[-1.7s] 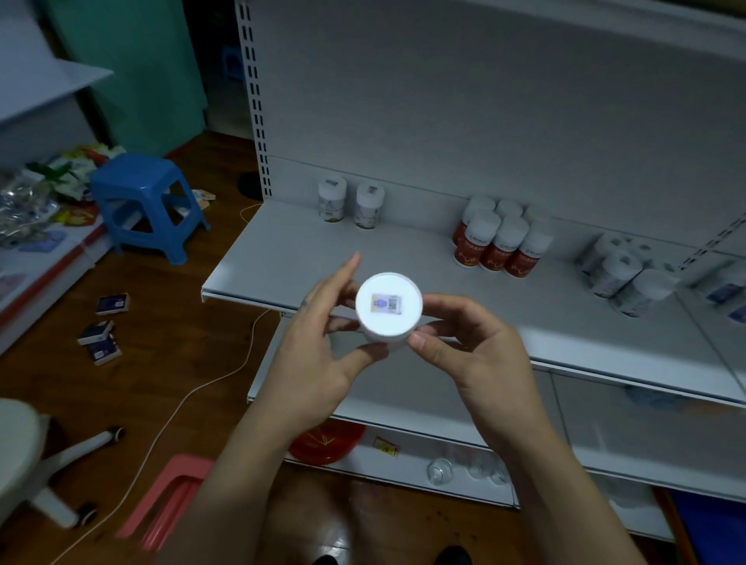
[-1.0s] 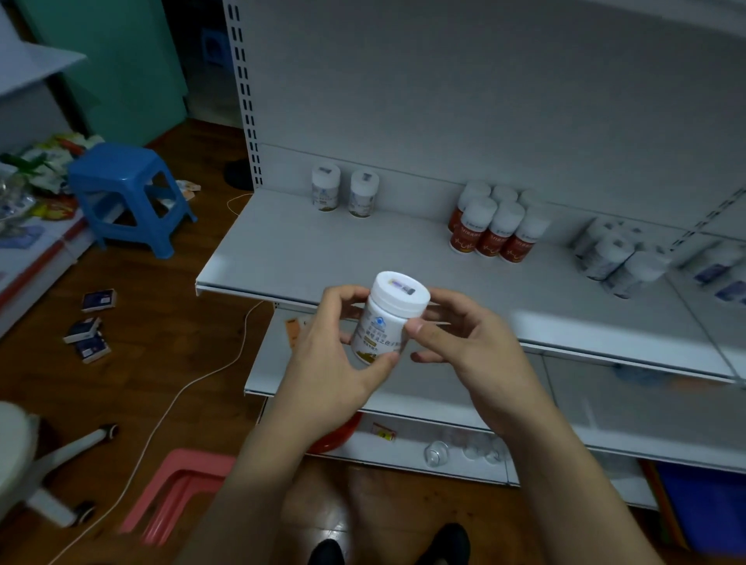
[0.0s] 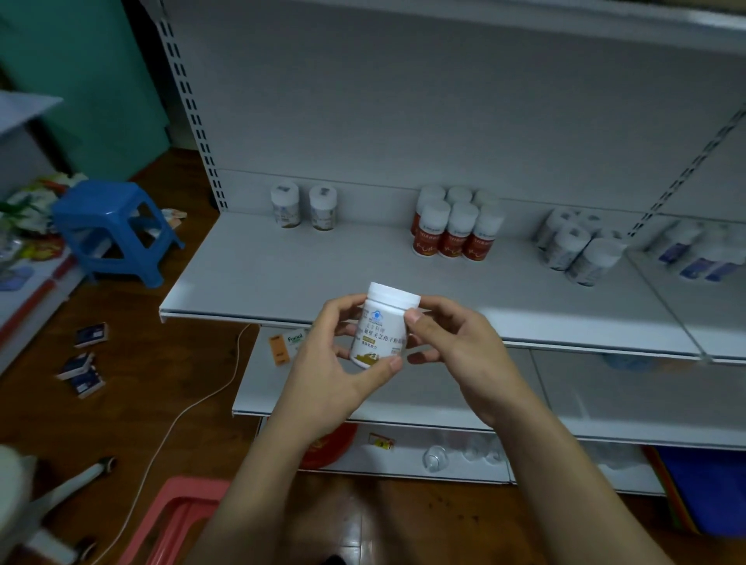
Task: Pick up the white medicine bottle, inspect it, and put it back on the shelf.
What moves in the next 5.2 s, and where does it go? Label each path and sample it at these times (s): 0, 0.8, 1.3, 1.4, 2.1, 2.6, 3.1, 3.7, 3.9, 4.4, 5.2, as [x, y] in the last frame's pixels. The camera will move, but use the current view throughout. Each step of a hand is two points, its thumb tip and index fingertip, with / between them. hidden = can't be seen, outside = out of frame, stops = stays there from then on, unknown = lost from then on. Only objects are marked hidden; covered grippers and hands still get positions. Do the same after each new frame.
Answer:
white medicine bottle with gold-trimmed label: [384, 327] [372, 286] [359, 217] [354, 213] hidden hidden [364, 197] stops
white medicine bottle with gold-trimmed label: [323, 207] [323, 207] [323, 207] [323, 207] [323, 211] [320, 220] [408, 268] [387, 240] [386, 242] [382, 250] [392, 255]
left hand: [401, 359]/[371, 299] [379, 308]/[344, 273] [306, 244]/[286, 214] [302, 243]/[285, 214] [291, 250]/[270, 225] [321, 245]/[288, 206] [439, 309]/[414, 198] [428, 266]/[375, 193] [417, 267]/[367, 188] [418, 277]/[375, 201] [422, 281]/[394, 198]
right hand: [406, 316]/[400, 305] [370, 293]/[391, 280] [348, 212]/[366, 197] [344, 208]/[360, 195] [307, 196]/[326, 181] [316, 199]/[327, 187] [424, 227]/[416, 229] [411, 227]/[374, 227] [410, 228]/[378, 229] [402, 223]/[364, 236] [406, 266]/[380, 233]

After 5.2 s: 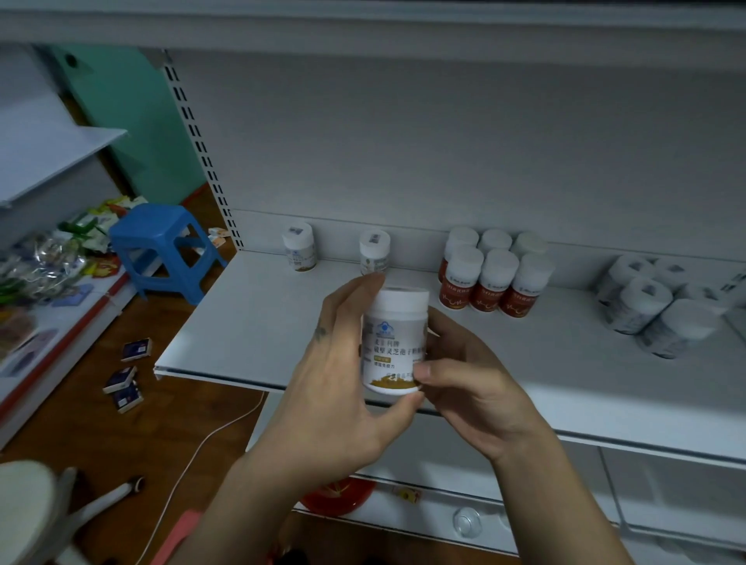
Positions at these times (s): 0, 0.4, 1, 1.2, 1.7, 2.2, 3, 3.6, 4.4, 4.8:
white medicine bottle with gold-trimmed label: [395, 341] [378, 334] [389, 334] [392, 326] [403, 329] [391, 328] [375, 357] [384, 353] [375, 345] [376, 350]
left hand: [426, 393]/[392, 281] [419, 397]/[371, 274] [417, 385]/[390, 270] [418, 374]/[381, 267] [433, 387]/[391, 268] [409, 383]/[372, 273] [393, 407]/[369, 304] [407, 408]/[367, 302] [385, 385]/[361, 296] [402, 398]/[363, 296]
right hand: [405, 371]/[380, 313] [392, 353]/[370, 319] [404, 361]/[374, 310] [401, 355]/[378, 310] [392, 353]/[378, 325] [402, 348]/[378, 316] [385, 371]/[359, 354] [405, 339]/[367, 340] [410, 330]/[377, 329] [402, 342]/[377, 332]

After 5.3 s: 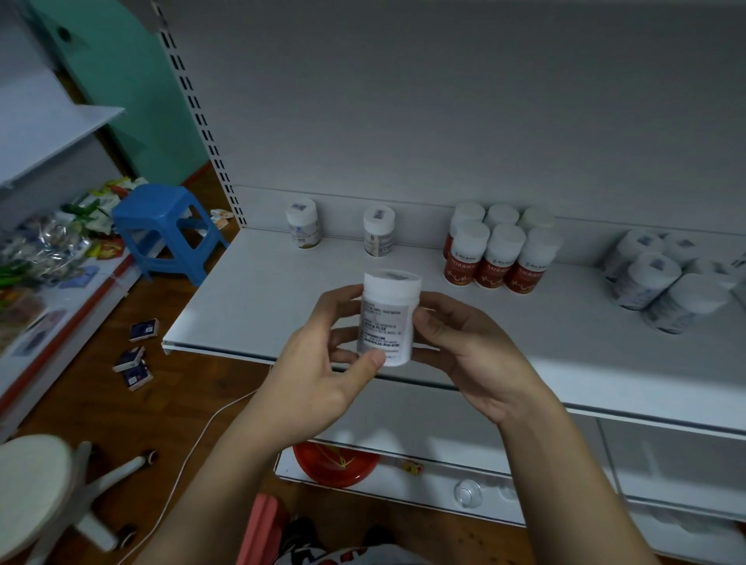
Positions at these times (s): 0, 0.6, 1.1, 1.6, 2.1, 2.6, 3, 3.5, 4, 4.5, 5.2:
white medicine bottle with gold-trimmed label: [388, 318] [367, 323] [362, 331] [334, 315] [336, 238] [342, 228] [348, 227] stops
white medicine bottle with gold-trimmed label: [304, 222] [304, 222] [304, 222] [304, 222] [304, 222] [304, 222] [302, 225] [292, 239] [284, 325] [320, 365] [453, 431]
left hand: [388, 351]/[371, 287] [377, 352]/[354, 306] [369, 357]/[347, 310] [340, 340]/[325, 287] [291, 283]/[275, 239] [271, 258]/[256, 229] [259, 268]/[245, 238] [244, 292]/[231, 257] [242, 369]/[244, 261] [270, 445]/[284, 298] [477, 552]/[452, 382]
right hand: [414, 313]/[394, 297] [386, 319]/[383, 296] [382, 325]/[376, 298] [316, 337]/[333, 278] [322, 226]/[344, 210] [329, 209]/[351, 201] [281, 205]/[309, 198] [278, 219]/[303, 218] [274, 293]/[278, 287] [314, 345]/[323, 338] [462, 485]/[454, 428]

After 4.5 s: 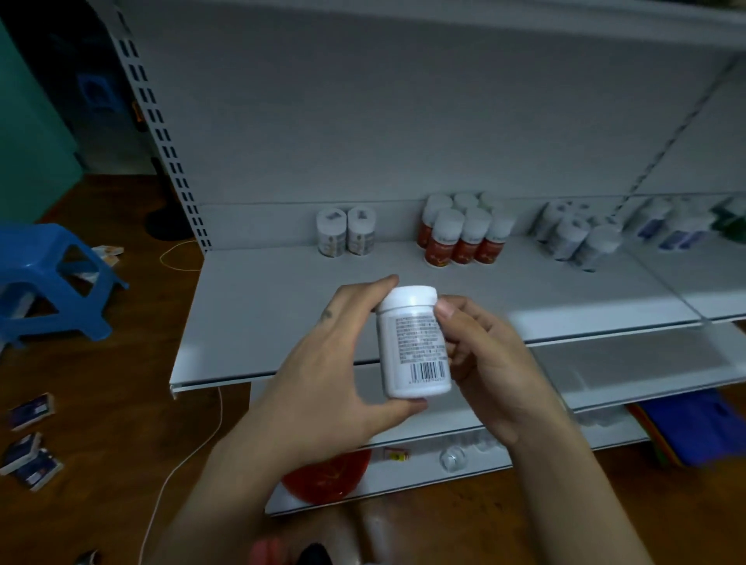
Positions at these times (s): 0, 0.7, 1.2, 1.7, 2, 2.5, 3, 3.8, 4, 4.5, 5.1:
white medicine bottle with gold-trimmed label: [414, 341] [536, 361] [546, 382] [490, 351] [437, 321] [389, 317] [401, 313] [381, 330] [376, 332] [374, 322] [364, 318]
left hand: [430, 407]/[408, 279] [599, 428]/[558, 311] [639, 434]/[581, 338] [550, 394]/[512, 297] [476, 359]/[441, 258] [409, 358]/[380, 266] [435, 347]/[388, 256] [401, 375]/[364, 293] [398, 376]/[360, 285] [396, 360]/[357, 277] [369, 356]/[349, 283]
right hand: [438, 314]/[424, 313] [592, 377]/[545, 354] [595, 376]/[546, 368] [530, 371]/[495, 324] [466, 331]/[441, 295] [394, 332]/[390, 297] [421, 304]/[389, 296] [395, 322]/[372, 310] [386, 344]/[375, 310] [389, 319]/[377, 299] [379, 351]/[375, 300]

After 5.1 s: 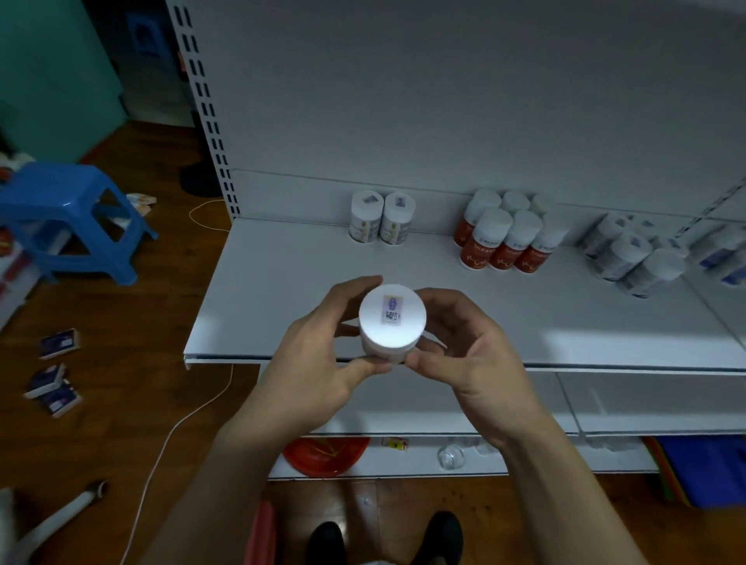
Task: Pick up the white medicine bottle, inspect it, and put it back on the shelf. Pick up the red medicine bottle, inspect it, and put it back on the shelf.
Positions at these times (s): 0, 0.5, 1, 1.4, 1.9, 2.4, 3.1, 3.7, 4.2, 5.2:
white medicine bottle with gold-trimmed label: [392, 322] [386, 324] [360, 321] [343, 261] [333, 217] stops
red medicine bottle with white cap: [485, 239] [485, 239] [485, 239] [485, 239] [485, 239] [485, 239] [485, 239] [485, 239] [485, 240] [694, 345]
left hand: [392, 365]/[384, 286] [407, 363]/[364, 262] [368, 354]/[349, 290] [335, 303]/[301, 256] [312, 287]/[289, 253] [329, 287]/[305, 252] [483, 284]/[466, 235] [521, 273]/[496, 229] [519, 300]/[484, 253] outside
right hand: [405, 364]/[409, 307] [408, 326]/[402, 300] [347, 319]/[368, 296] [332, 253]/[357, 249] [322, 205]/[343, 190] [326, 210]/[342, 186] [521, 301]/[550, 263] [515, 238]/[523, 215] [494, 220]/[497, 204] [736, 281]/[723, 281]

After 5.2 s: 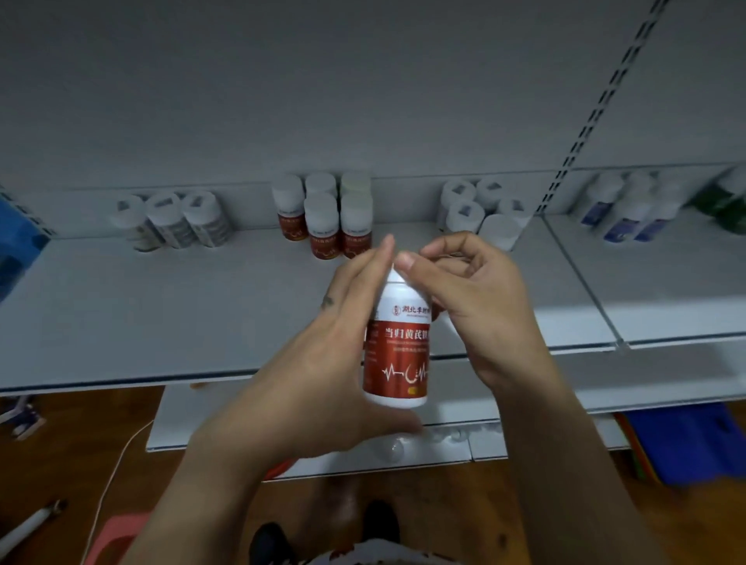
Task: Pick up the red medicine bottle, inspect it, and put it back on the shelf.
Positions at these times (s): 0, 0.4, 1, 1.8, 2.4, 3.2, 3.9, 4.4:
red medicine bottle with white cap: [397, 338] [387, 328] [379, 319] [380, 309] [383, 320] [377, 318] [393, 311] [391, 307]
left hand: [428, 440]/[398, 240] [422, 420]/[388, 249] [403, 391]/[371, 237] [410, 391]/[370, 230] [412, 397]/[380, 229] [412, 398]/[352, 229] [421, 399]/[363, 239] [408, 373]/[380, 247]
right hand: [399, 259]/[419, 257] [399, 322]/[384, 309] [389, 345]/[380, 295] [394, 332]/[375, 290] [372, 353]/[367, 309] [364, 348]/[363, 318] [398, 320]/[376, 301] [412, 303]/[391, 292]

